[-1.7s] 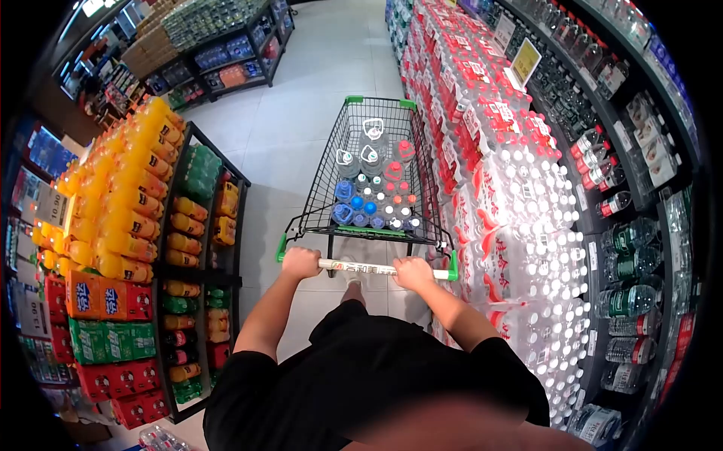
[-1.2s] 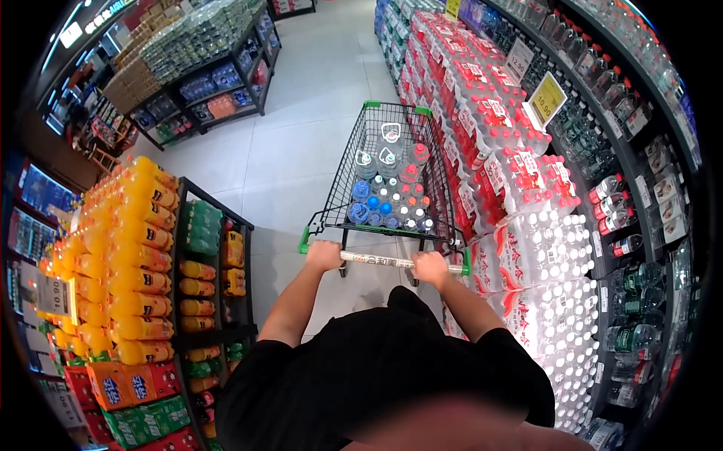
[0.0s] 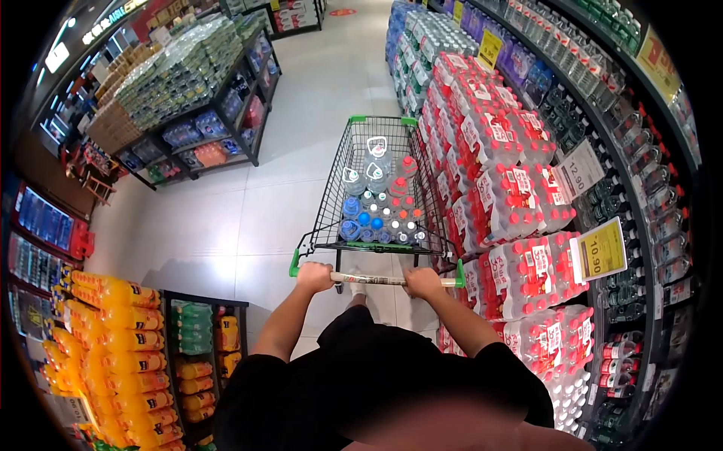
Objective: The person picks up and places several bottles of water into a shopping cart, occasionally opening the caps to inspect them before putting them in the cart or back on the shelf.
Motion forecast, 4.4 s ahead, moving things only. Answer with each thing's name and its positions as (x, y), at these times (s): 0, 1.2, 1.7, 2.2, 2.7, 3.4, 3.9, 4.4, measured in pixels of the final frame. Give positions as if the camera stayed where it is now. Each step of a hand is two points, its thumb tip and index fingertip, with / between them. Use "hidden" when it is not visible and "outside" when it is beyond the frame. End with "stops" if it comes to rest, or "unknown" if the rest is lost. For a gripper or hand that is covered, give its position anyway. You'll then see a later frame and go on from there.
wire shopping cart with green trim: (378, 201) (363, 85) (362, 60) (357, 44) (354, 31) (359, 20) (361, 15) (357, 11)
left hand: (333, 277)/(325, 275) (327, 127)/(321, 126) (330, 93)/(326, 93) (328, 69)/(326, 69) (326, 51)/(324, 51) (331, 36)/(328, 36) (338, 30)/(335, 30) (336, 23)/(334, 23)
right hand: (405, 284)/(411, 279) (380, 132)/(383, 129) (377, 98)/(380, 94) (370, 73)/(371, 71) (361, 55)/(363, 53) (360, 38)/(363, 36) (367, 31)/(368, 31) (363, 25)/(364, 26)

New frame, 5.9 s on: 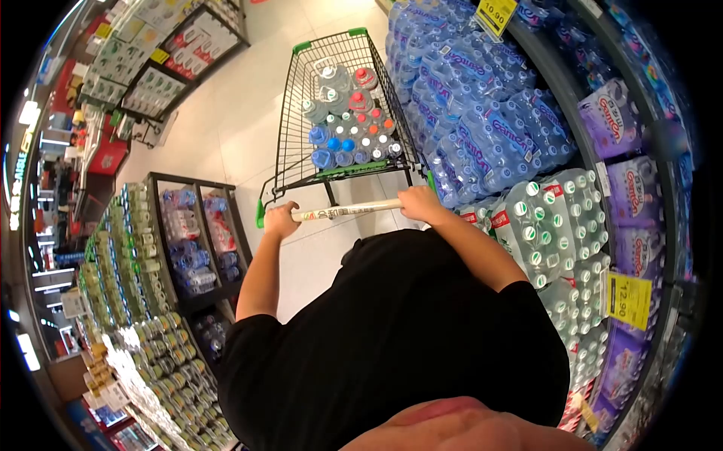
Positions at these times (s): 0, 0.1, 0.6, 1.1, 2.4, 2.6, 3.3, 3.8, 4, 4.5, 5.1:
wire shopping cart with green trim: (342, 122) (343, 119) (343, 101) (343, 85) (347, 76) (343, 74) (348, 75) (348, 75) (348, 75) (348, 75) (334, 61)
white-capped Ganten water bottle: (377, 153) (377, 153) (377, 153) (377, 153) (356, 122) (341, 101) (430, 109) (498, 139) (493, 140) (461, 136) (530, 92)
left hand: (299, 221)/(295, 210) (301, 222)/(301, 207) (317, 145)/(320, 137) (366, 120)/(368, 116) (352, 88)/(343, 94) (334, 65)/(321, 64) outside/(431, 12) (538, 121)/(538, 101) (538, 118)/(536, 106) (441, 69)/(450, 58) (315, 101)/(317, 104)
right hand: (405, 207)/(406, 203) (409, 202)/(410, 199) (408, 169)/(408, 169) (406, 147)/(407, 135) (406, 138)/(407, 132) (398, 137)/(394, 119) (422, 105)/(435, 87) (492, 149)/(520, 139) (491, 152)/(519, 141) (441, 110)/(470, 99) (490, 64)/(518, 65)

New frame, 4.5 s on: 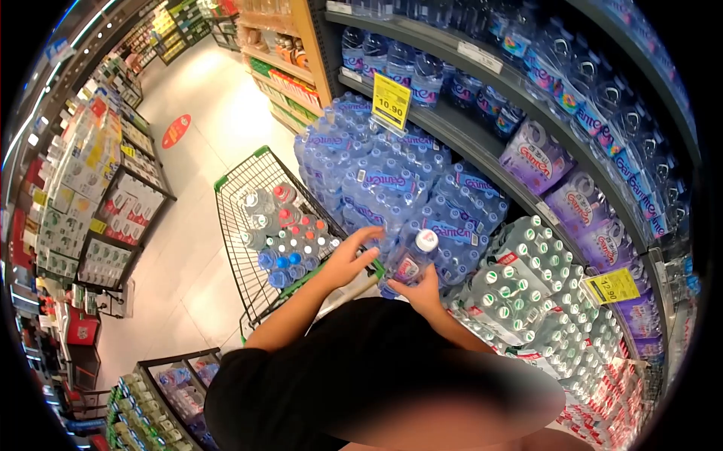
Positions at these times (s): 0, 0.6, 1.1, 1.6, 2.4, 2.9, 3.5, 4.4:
wire shopping cart with green trim: (282, 235) (265, 228) (260, 222) (263, 210) (268, 197) (264, 212) (255, 224) (250, 230)
white-capped Ganten water bottle: (410, 264) (429, 204) (397, 81) outside outside outside (287, 16) (287, 16)
left hand: (377, 253)/(379, 229) (267, 282)/(270, 281) (246, 273)/(246, 267) (251, 261)/(247, 257) (245, 265)/(242, 255) (255, 261)/(254, 266) (260, 270)/(263, 279) (269, 294)/(259, 281)
right hand: (390, 282)/(410, 254) (417, 214)/(443, 199) (417, 86)/(443, 71) (427, 6)/outside outside outside (324, 239)/(318, 225) (319, 236)/(319, 235)

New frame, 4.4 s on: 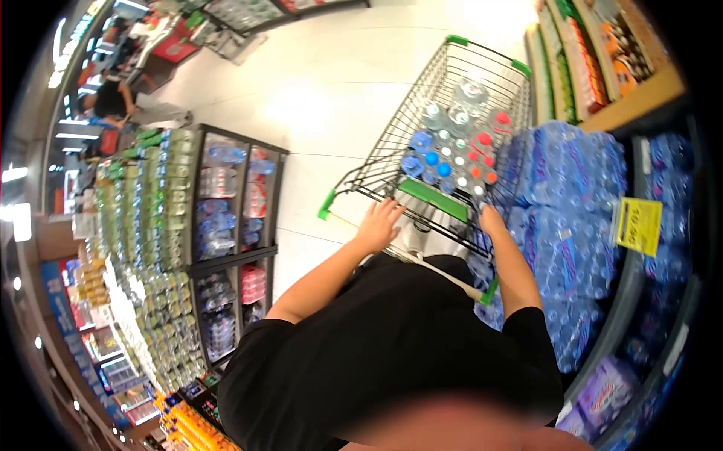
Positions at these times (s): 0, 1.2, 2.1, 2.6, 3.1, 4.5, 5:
wire shopping cart with green trim: (446, 152) (456, 135) (451, 150) (456, 151) (456, 151) (492, 152) (492, 148)
white-capped Ganten water bottle: (477, 194) (479, 187) (491, 223) (487, 285) (510, 277) hidden hidden
left hand: (398, 228)/(403, 207) (399, 222)/(407, 201) (444, 218)/(444, 182) (476, 296)/(502, 259) (490, 292)/(513, 243) (465, 222)/(458, 210) (464, 221)/(457, 210)
right hand: (482, 214)/(482, 210) (479, 206)/(480, 207) (508, 238)/(511, 230) (537, 277)/(541, 236) (507, 276)/(530, 245) unknown

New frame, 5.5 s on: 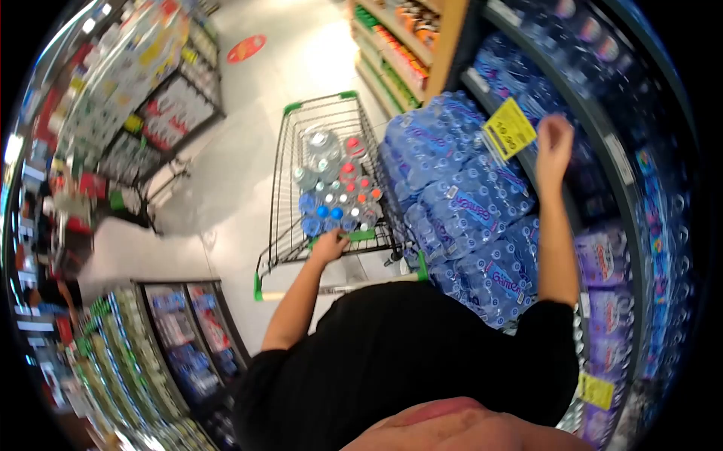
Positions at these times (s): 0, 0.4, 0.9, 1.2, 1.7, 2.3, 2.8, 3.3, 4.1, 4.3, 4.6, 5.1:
wire shopping cart with green trim: (333, 189) (326, 194) (325, 203) (331, 209) (348, 222) (349, 237) (344, 235) (337, 218) (329, 201) (323, 198) (321, 206) (321, 206)
blue-capped Ganten water bottle with colorful label: (349, 223) (349, 223) (349, 223) (349, 223) (349, 223) (349, 223) (349, 223) (350, 247) (332, 234) (348, 245) (389, 265) (405, 270)
left hand: (348, 239)/(343, 234) (325, 250)/(320, 257) (322, 261)/(316, 264) (326, 271)/(320, 277) (346, 293)/(333, 309) (357, 307)/(345, 317) (348, 295)/(340, 290) (359, 245)/(347, 249) (331, 235)/(317, 239) (324, 248)/(315, 258) (351, 255)/(344, 274) (370, 239)/(420, 250)
right hand: (542, 125)/(549, 118) (399, 272)/(407, 260) (403, 279)/(409, 265) (406, 289)/(423, 266) (428, 308)/(433, 296) (443, 314)/(444, 304) (440, 305)/(441, 296) (427, 283)/(426, 271) (420, 265)/(421, 254) (413, 261)/(422, 244) (440, 259)/(402, 270) (448, 307)/(400, 318)

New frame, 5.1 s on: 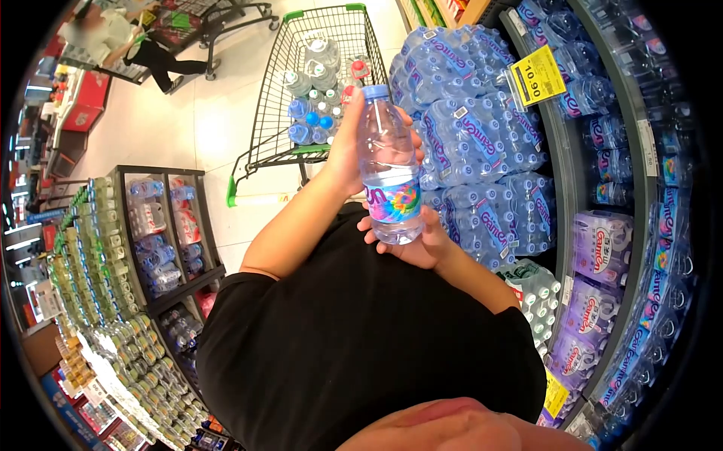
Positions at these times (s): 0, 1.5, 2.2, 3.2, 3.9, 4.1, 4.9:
blue-capped Ganten water bottle with colorful label: (389, 167) (314, 156) (308, 148) (307, 141) (307, 140) (304, 139) (442, 161)
left hand: (351, 90)/(409, 121) (327, 101)/(342, 119) (324, 102)/(337, 110) (324, 94)/(334, 107) (324, 94)/(336, 113) (318, 90)/(331, 112) (448, 154)/(460, 126)
right hand: (429, 203)/(368, 206) (327, 194)/(291, 180) (324, 184)/(281, 175) (321, 178)/(285, 172) (315, 178)/(286, 170) (312, 176)/(285, 170) (432, 196)/(404, 178)

